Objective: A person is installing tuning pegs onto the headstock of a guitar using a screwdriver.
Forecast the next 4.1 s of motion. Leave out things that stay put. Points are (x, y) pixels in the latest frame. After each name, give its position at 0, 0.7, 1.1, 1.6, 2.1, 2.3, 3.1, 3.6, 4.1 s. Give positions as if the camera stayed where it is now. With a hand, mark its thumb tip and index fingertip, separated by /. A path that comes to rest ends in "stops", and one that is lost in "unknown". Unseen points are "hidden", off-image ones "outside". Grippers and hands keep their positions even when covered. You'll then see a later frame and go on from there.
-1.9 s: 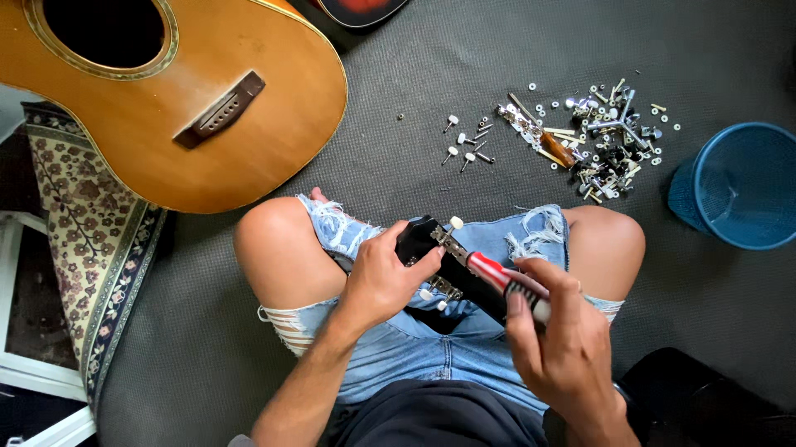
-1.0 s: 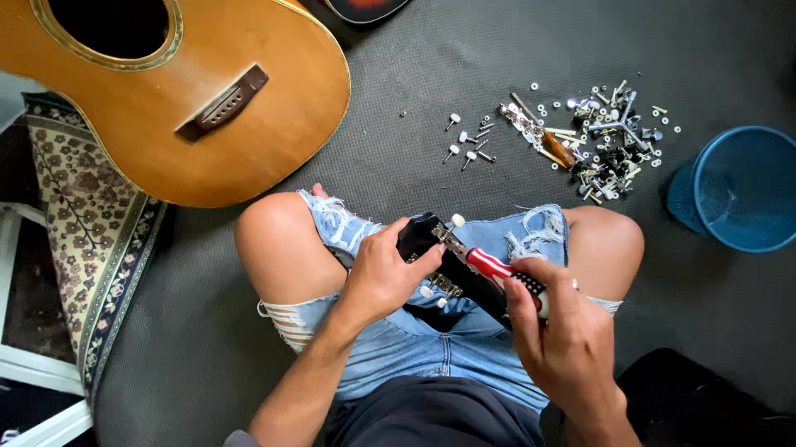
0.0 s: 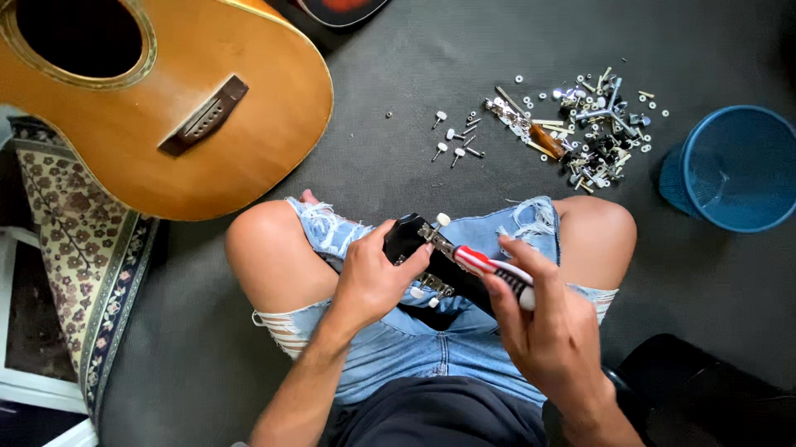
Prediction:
right hand: (496, 286)/(511, 243) (488, 285)/(506, 244) (493, 281)/(518, 235) (487, 277)/(505, 238) (498, 277)/(517, 236) (485, 287)/(499, 249) (492, 274)/(512, 233) (486, 279)/(499, 241) (484, 292)/(488, 247)

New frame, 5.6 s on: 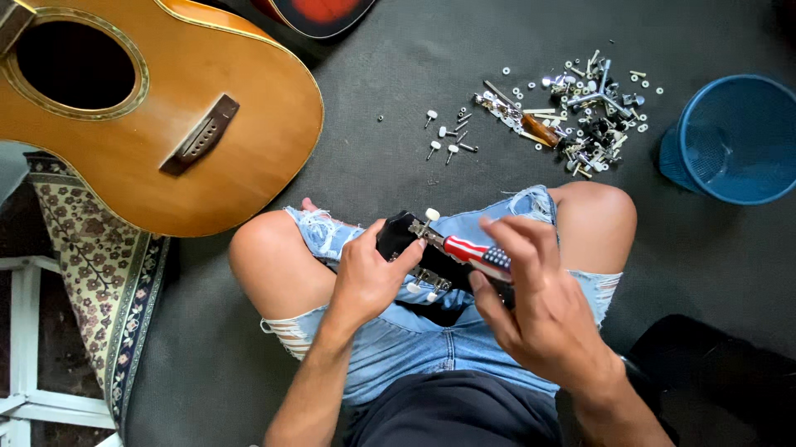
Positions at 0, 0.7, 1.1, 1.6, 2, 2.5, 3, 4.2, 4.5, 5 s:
stars-and-stripes screwdriver: (473, 253) (474, 251) (472, 251) (473, 249) (465, 251) (470, 254) (473, 245) (461, 269) (458, 304) (457, 340)
black guitar with white tuning pegs: (432, 257) (433, 256) (432, 257) (432, 256) (433, 256) (434, 257) (433, 257) (427, 273) (424, 289) (425, 323)
left hand: (420, 240)/(410, 243) (421, 239)/(409, 241) (422, 239)/(406, 247) (421, 241)/(410, 241) (421, 240)/(407, 245) (425, 242)/(414, 237) (424, 240)/(410, 238) (421, 255)/(395, 269) (406, 281)/(393, 276) (413, 306)/(394, 309)
right hand: (478, 277)/(486, 220) (476, 268)/(499, 216) (474, 269)/(478, 226) (474, 272)/(485, 223) (466, 262)/(472, 243) (470, 274)/(480, 245) (476, 258)/(498, 240) (461, 281)/(475, 262) (456, 325)/(464, 287) (453, 348)/(478, 334)

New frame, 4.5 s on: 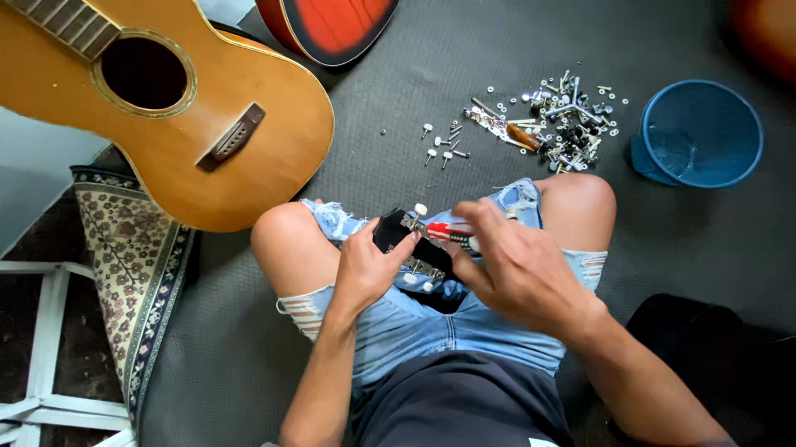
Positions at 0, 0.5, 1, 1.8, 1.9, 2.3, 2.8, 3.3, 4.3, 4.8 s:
stars-and-stripes screwdriver: (450, 233) (450, 256) (452, 258) (447, 240) (449, 235) (449, 227) (453, 221) (450, 216) stops
black guitar with white tuning pegs: (424, 250) (425, 268) (422, 268) (422, 255) (423, 252) (425, 249) (427, 245) stops
left hand: (408, 240)/(397, 241) (415, 252)/(399, 259) (415, 250)/(394, 260) (415, 239)/(398, 244) (414, 237)/(397, 243) (412, 235)/(398, 241) (417, 230)/(398, 240) (417, 230)/(407, 226) stops
right hand: (450, 253)/(454, 217) (447, 262)/(467, 251) (442, 273)/(458, 243) (450, 258)/(457, 231) (454, 247)/(472, 232) (448, 238)/(458, 224) (449, 226)/(481, 219) (449, 225)/(471, 214) (449, 227)/(460, 206) (439, 236)/(455, 200)

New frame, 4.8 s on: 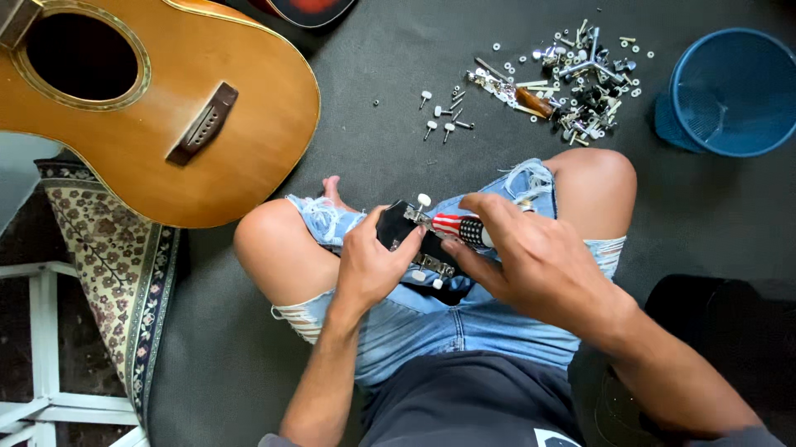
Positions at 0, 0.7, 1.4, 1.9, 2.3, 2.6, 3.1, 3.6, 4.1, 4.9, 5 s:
stars-and-stripes screwdriver: (458, 226) (540, 279) (531, 274) (530, 275) (529, 273) (529, 273) (530, 274) (528, 258) (488, 241) (483, 240) (481, 241)
left hand: (419, 228)/(407, 224) (421, 207)/(434, 203) (423, 193)/(436, 187) (417, 187)/(429, 180) (429, 191)/(442, 182) (419, 178)/(432, 170) (424, 189)/(435, 180) (409, 210)/(407, 177) (409, 227)/(396, 251) (408, 227)/(398, 258) (408, 226)/(393, 260)
right hand: (450, 247)/(469, 205) (520, 289)/(537, 278) (520, 291)/(526, 273) (515, 291)/(523, 272) (514, 291)/(523, 274) (513, 290)/(524, 273) (514, 291)/(526, 272) (511, 275)/(526, 257) (484, 254)/(488, 232) (480, 251)/(485, 230) (477, 251)/(483, 231)

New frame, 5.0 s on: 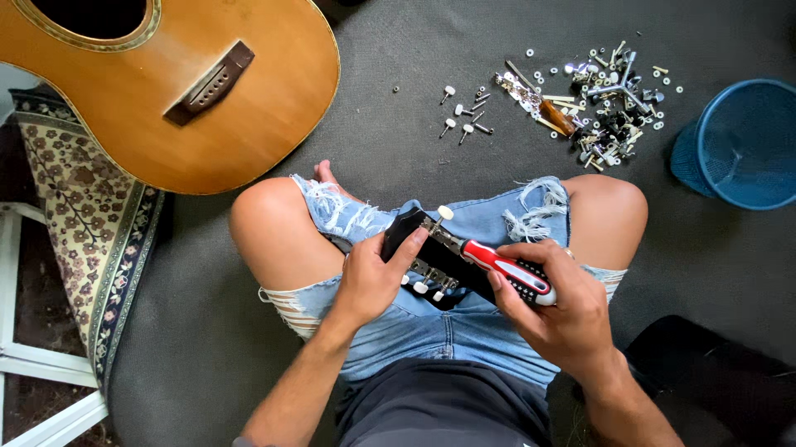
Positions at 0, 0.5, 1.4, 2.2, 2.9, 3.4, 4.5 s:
stars-and-stripes screwdriver: (500, 266) (492, 264) (466, 247) (547, 206) (470, 197) (468, 200) (508, 230)
left hand: (420, 233)/(398, 266) (419, 234)/(407, 257) (417, 230)/(416, 237) (421, 227)/(402, 261) (424, 226)/(411, 255) (421, 228)/(416, 247) (408, 287)/(397, 294)
right hand: (494, 276)/(504, 255) (484, 279)/(513, 244) (471, 277)/(476, 261) (501, 217)/(505, 208) (441, 211)/(438, 208) (435, 210)/(434, 209) (476, 234)/(470, 217)

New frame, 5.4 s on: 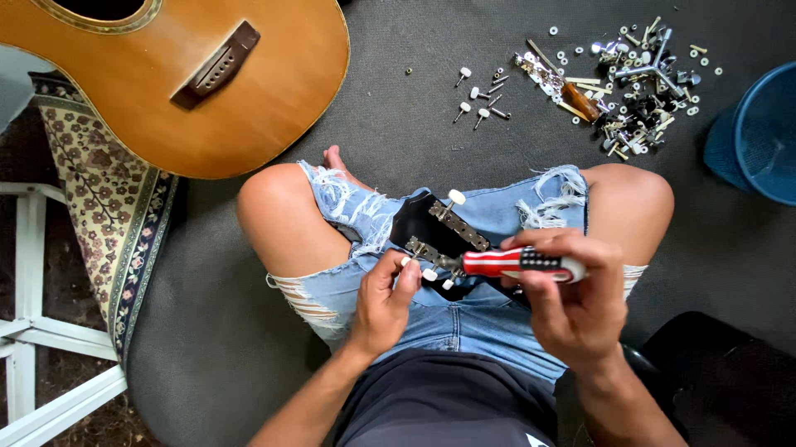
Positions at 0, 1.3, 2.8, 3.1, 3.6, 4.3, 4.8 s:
stars-and-stripes screwdriver: (512, 263) (600, 251) (561, 257) (562, 257) (561, 256) (567, 251) (577, 258)
black guitar with white tuning pegs: (444, 241) (475, 193) (469, 202) stops
left hand: (414, 266)/(413, 283) (437, 210)/(435, 229) (462, 238)/(468, 255) (468, 240)/(474, 265) (473, 248)/(471, 256) (473, 243)/(476, 259) (470, 254)/(467, 241)
right hand: (534, 273)/(549, 254) (578, 248)/(570, 237) (526, 261)/(537, 231) (528, 261)/(538, 230) (525, 261)/(534, 229) (537, 263)/(551, 226) (580, 263)/(600, 249)

